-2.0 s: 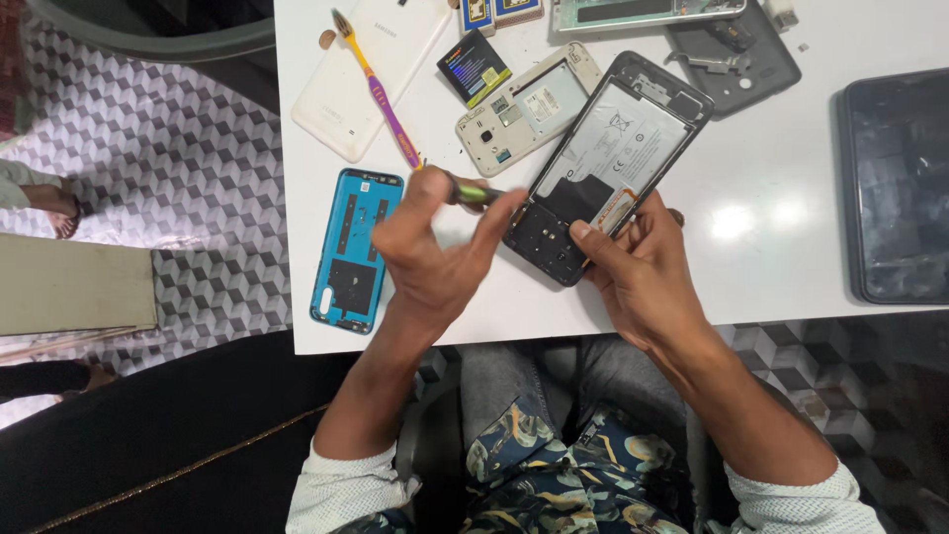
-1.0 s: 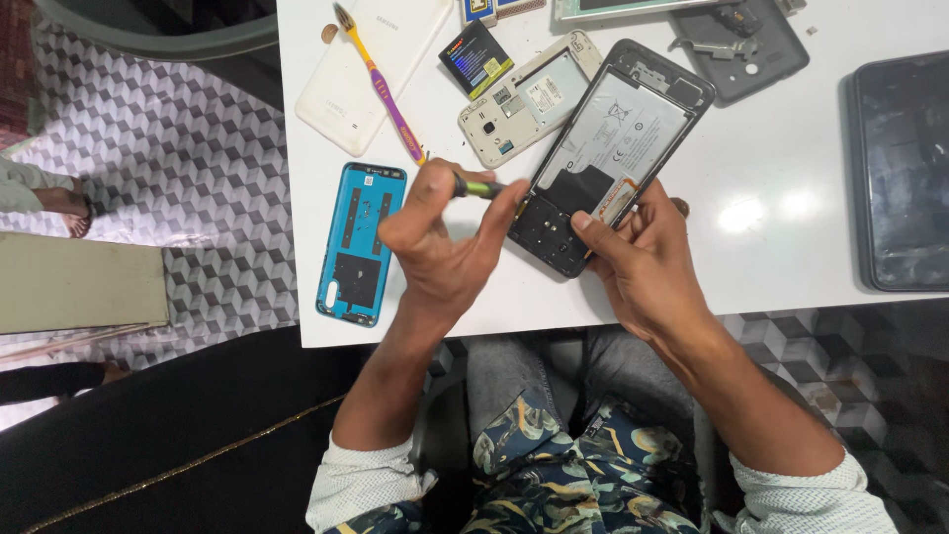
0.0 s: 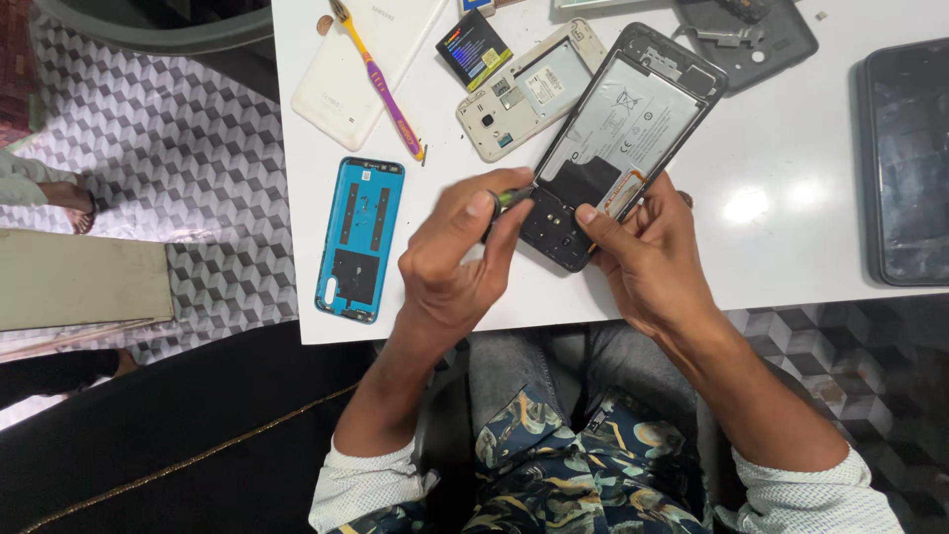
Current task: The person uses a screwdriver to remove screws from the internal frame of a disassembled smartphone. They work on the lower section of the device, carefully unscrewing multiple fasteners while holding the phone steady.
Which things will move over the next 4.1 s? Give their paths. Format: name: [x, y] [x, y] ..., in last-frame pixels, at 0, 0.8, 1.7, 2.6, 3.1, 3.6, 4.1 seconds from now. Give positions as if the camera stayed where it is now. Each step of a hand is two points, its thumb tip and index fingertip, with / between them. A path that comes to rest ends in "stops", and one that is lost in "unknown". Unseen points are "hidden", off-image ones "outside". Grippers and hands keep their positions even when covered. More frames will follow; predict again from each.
green and black screwdriver: [507, 199] [499, 197] [510, 184] [449, 198] [485, 208] [493, 195] [493, 187]
left hand: [518, 199]/[479, 176] [524, 197]/[488, 182] [523, 200]/[499, 168] [497, 191]/[399, 200] [517, 198]/[457, 194] [530, 182]/[464, 178] [514, 184]/[456, 176]

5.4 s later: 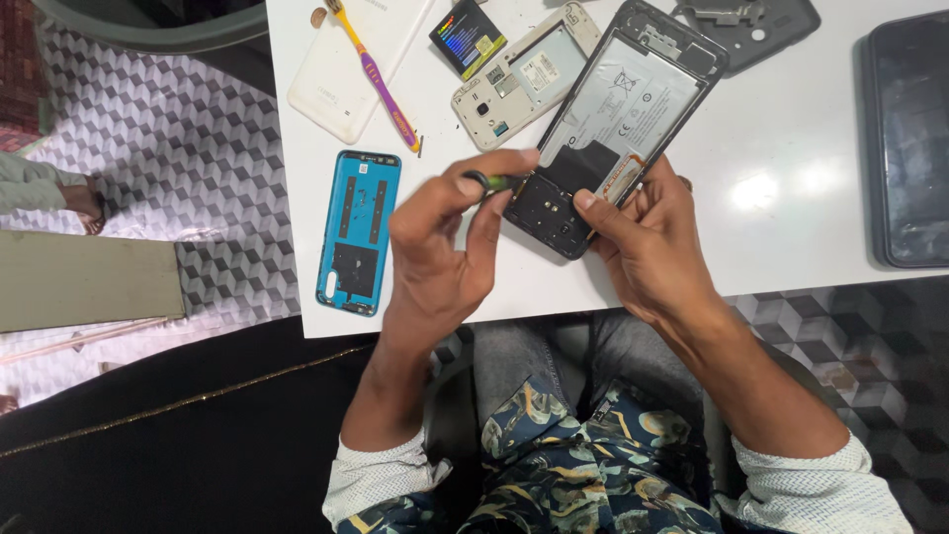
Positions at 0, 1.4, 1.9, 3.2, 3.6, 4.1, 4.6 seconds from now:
black smartphone with exposed battery: [617, 129] [622, 128] [621, 128] [617, 125] [622, 123] [638, 112] [605, 138]
green and black screwdriver: [497, 182] [489, 168] [495, 184] [476, 190] [483, 187] [480, 193] [454, 174]
left hand: [509, 199]/[473, 180] [497, 183]/[465, 156] [504, 194]/[470, 182] [520, 186]/[534, 186] [515, 185]/[535, 179] [509, 199]/[537, 163] [481, 170]/[502, 142]
right hand: [583, 196]/[594, 142] [586, 196]/[601, 142] [584, 196]/[602, 142] [583, 197]/[603, 136] [588, 194]/[610, 128] [599, 182]/[626, 117] [613, 176]/[601, 149]

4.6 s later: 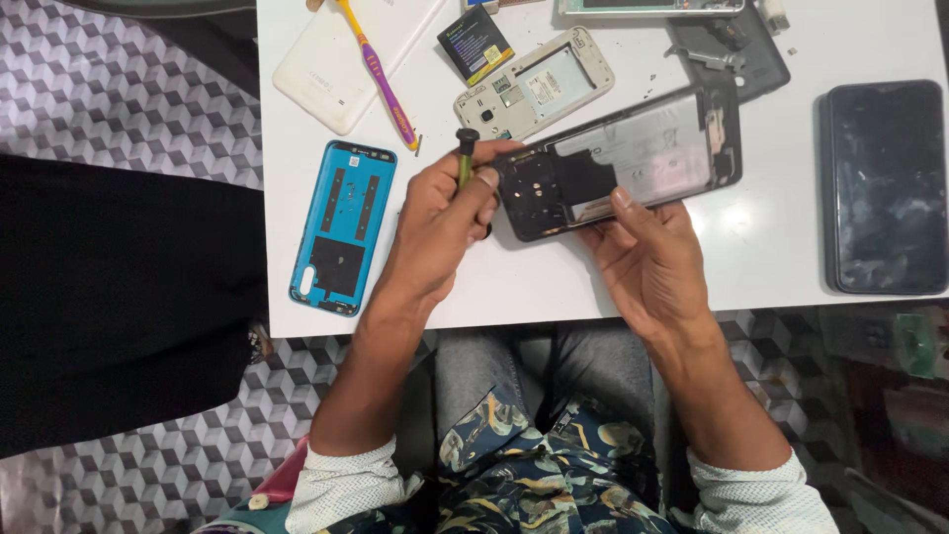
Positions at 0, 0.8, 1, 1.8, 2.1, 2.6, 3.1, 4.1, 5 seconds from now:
black smartphone with exposed battery: [617, 160] [571, 152] [561, 164] [531, 192] [532, 189] [530, 185] [529, 180] [604, 166] [576, 109]
green and black screwdriver: [466, 178] [443, 171] [441, 173] [436, 170] [448, 176] [438, 179] [436, 177] [434, 180] [464, 199]
left hand: [494, 177]/[517, 152] [458, 141]/[483, 106] [455, 142]/[479, 105] [457, 134]/[478, 113] [468, 142]/[482, 91] [475, 169]/[472, 101] [476, 172]/[471, 105] [432, 121]/[473, 106] [486, 159]/[486, 136]
right hand: [622, 196]/[608, 171] [642, 181]/[661, 143] [613, 199]/[623, 156] [513, 272]/[565, 118] [515, 256]/[551, 112] [510, 262]/[558, 108] [510, 257]/[566, 105] [678, 152]/[549, 168] [664, 158]/[720, 71]

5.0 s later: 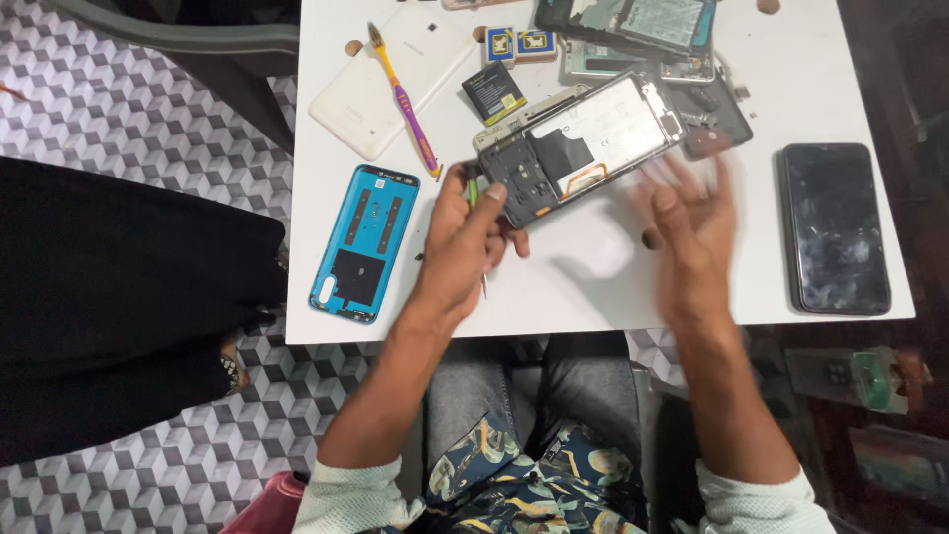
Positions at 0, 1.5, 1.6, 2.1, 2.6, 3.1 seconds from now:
black smartphone with exposed battery: [580, 148] [578, 184] [579, 189] [585, 178] stops
green and black screwdriver: [476, 220] [424, 197] [422, 197] [452, 210] [474, 217] [487, 248]
left hand: [501, 185]/[498, 166] [437, 196]/[381, 160] [435, 197]/[372, 167] [454, 217]/[393, 177] [487, 228]/[433, 195] [509, 256]/[477, 221]
right hand: [662, 190]/[694, 128] [565, 220]/[565, 176] [561, 224]/[568, 181] [562, 218]/[569, 182] [565, 219]/[561, 193] [563, 226]/[549, 208]

